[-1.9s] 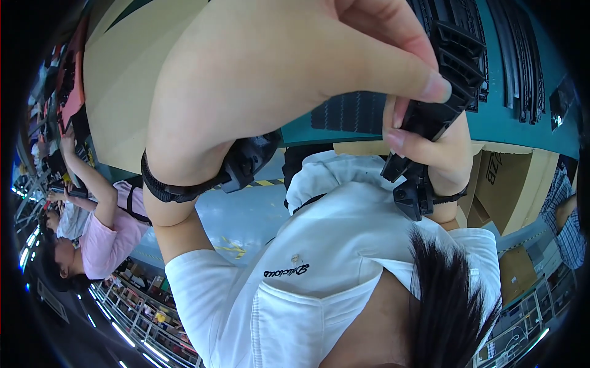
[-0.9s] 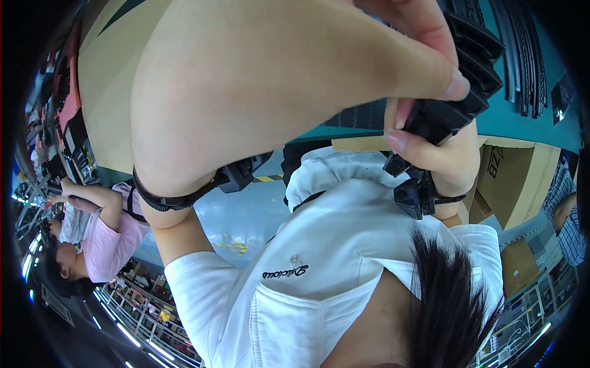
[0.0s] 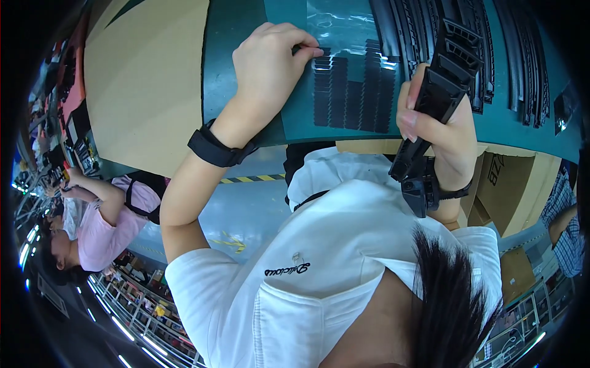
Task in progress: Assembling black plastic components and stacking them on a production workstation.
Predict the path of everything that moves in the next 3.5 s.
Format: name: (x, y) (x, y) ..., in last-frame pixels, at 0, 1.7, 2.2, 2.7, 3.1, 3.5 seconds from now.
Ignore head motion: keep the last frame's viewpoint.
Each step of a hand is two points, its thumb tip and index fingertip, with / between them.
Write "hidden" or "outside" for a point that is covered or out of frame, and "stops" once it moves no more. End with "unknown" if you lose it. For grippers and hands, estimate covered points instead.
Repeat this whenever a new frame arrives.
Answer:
bundle of black plastic strips: (437, 99) (427, 97) (426, 96) (430, 94) (427, 97) (424, 99)
right hand: (399, 117)/(408, 106) (365, 141)/(375, 113) (360, 137)/(373, 107) (376, 138)/(386, 114) unknown

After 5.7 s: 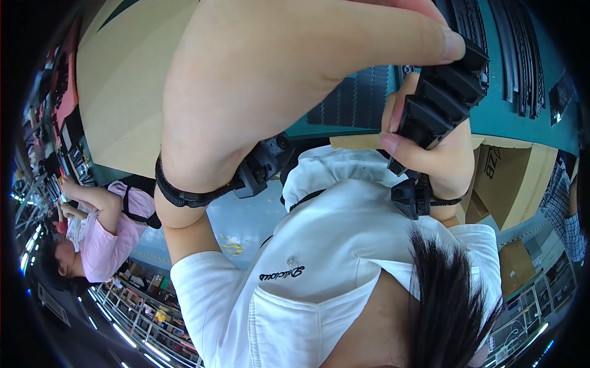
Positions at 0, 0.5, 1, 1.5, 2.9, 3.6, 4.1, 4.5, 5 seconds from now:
bundle of black plastic strips: (437, 106) (436, 105) (424, 118) (421, 119) (130, 82) (130, 64) stops
bundle of black plastic strips: hidden hidden hidden hidden (469, 30) (474, 32) (505, 20) (434, 39) (410, 52)
left hand: (402, 47)/(376, 1) (432, 52)/outside (435, 69)/outside (429, 73)/outside (135, 105)/(135, 67) (238, 83)/(214, 43) (335, 62)/outside (425, 101)/(410, 46) (404, 104)/(398, 81)
right hand: (381, 145)/(392, 113) (388, 146)/(399, 124) (374, 146)/(386, 116) (368, 156)/(375, 122) (465, 29)/(485, 7) (467, 22)/(478, 4) (500, 38)/(492, 6) (445, 67)/(417, 31) (396, 50)/(404, 6)

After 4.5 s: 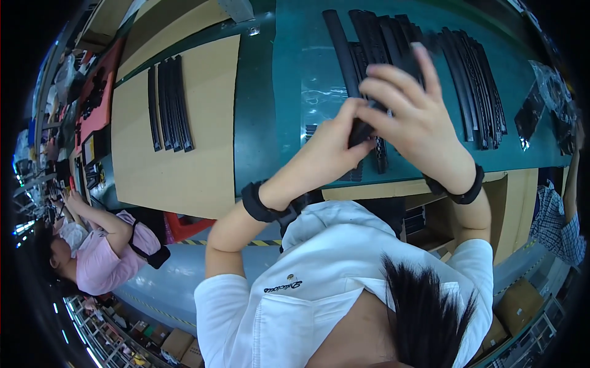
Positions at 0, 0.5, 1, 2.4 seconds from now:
bundle of black plastic strips: (383, 101) (370, 114) (372, 123) (392, 145)
left hand: (379, 147)/(368, 110) (366, 153)/(364, 138) (352, 152)/(361, 145) (307, 129)/(305, 126)
right hand: (390, 119)/(363, 98) (354, 114)/(364, 80) (351, 131)/(357, 101) (384, 139)/(384, 146)

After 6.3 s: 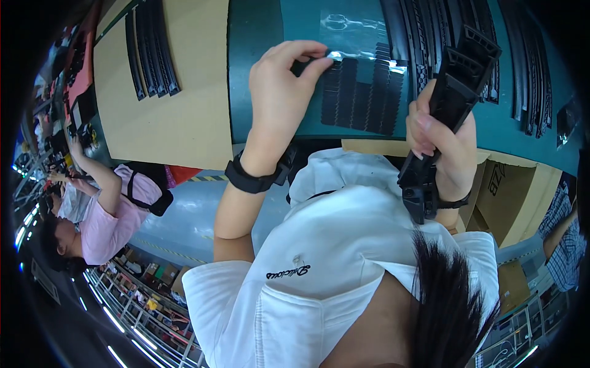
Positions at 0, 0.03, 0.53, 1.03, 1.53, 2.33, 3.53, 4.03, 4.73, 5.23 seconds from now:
bundle of black plastic strips: (444, 110) (444, 110) (444, 111) (437, 109) (440, 114) (446, 122) (445, 122) (451, 124) (455, 132) (456, 126)
left hand: (330, 62)/(330, 56) (328, 65)/(326, 60) (319, 62)/(315, 60) (323, 65)/(320, 63) (359, 50)/(367, 47) (374, 58)/(384, 57) (405, 67)/(412, 65) (427, 72)/(432, 70) (442, 82)/(449, 82) (361, 48)/(373, 48)
right hand: (420, 118)/(425, 118) (418, 118)/(423, 118) (417, 110)/(423, 112) (404, 113)/(412, 115) (391, 136)/(404, 132) (391, 144)/(404, 132) (399, 144)/(410, 137) (399, 141)/(412, 134) (401, 136)/(415, 106) (406, 131)/(419, 120)

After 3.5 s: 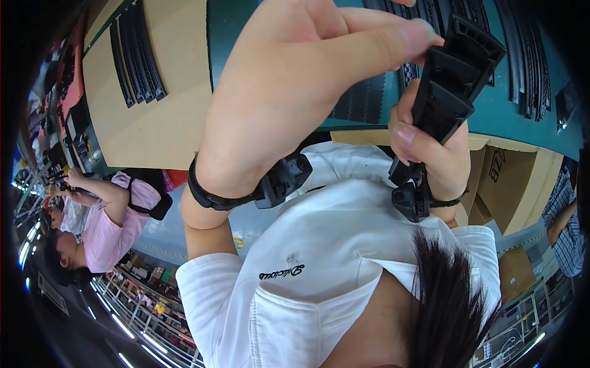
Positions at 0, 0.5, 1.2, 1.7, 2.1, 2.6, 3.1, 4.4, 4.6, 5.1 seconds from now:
bundle of black plastic strips: (441, 109) (447, 110) (451, 118) (451, 113) (443, 97) (428, 100) (420, 116) (423, 121) (424, 123) (408, 113)
left hand: (390, 49)/(399, 48) (415, 53)/(421, 52) (432, 62)/(440, 63) (343, 34)/(357, 34) (305, 61)/(300, 54) (312, 68)/(308, 65) (334, 80)/(341, 69) (374, 84)/(377, 73) (389, 87)/(387, 72) (416, 41)/(413, 30)
right hand: (393, 134)/(404, 126) (392, 132)/(406, 122) (394, 126)/(407, 93) (399, 120)/(412, 108) (403, 106)/(417, 106) (386, 118)/(397, 109) (375, 152)/(387, 142) (377, 157)/(387, 144) (377, 161)/(387, 146) (375, 151)/(384, 139)

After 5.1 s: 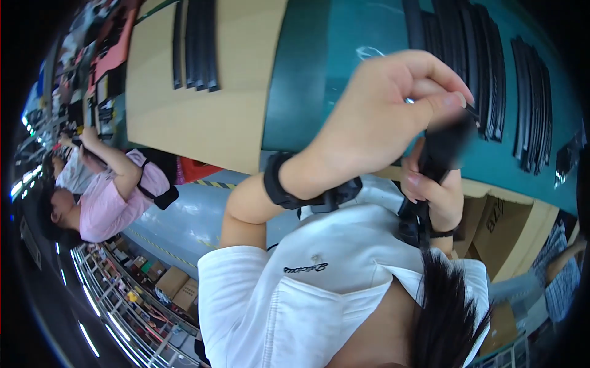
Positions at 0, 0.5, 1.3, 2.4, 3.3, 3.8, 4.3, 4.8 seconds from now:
bundle of black plastic strips: (439, 155) (510, 170) (169, 37) (186, 48) stops
bundle of black plastic strips: hidden (490, 76) (490, 76) (506, 78) (446, 100) (405, 97) (429, 107) (448, 113)
left hand: (456, 108)/(454, 98) (387, 152)/(365, 93) (172, 38)/(158, 36) (472, 110)/(468, 57) (442, 144)/(435, 98) (420, 85)/(426, 86) (442, 96)/(447, 103) (445, 128)/(443, 132)
right hand: (407, 180)/(414, 173) (480, 145)/(477, 130) (482, 60)/(498, 43) (502, 44)/(502, 40) (465, 88)/(458, 77) (489, 221)/(494, 211) (447, 169)/(473, 139) (462, 88)/(453, 65)

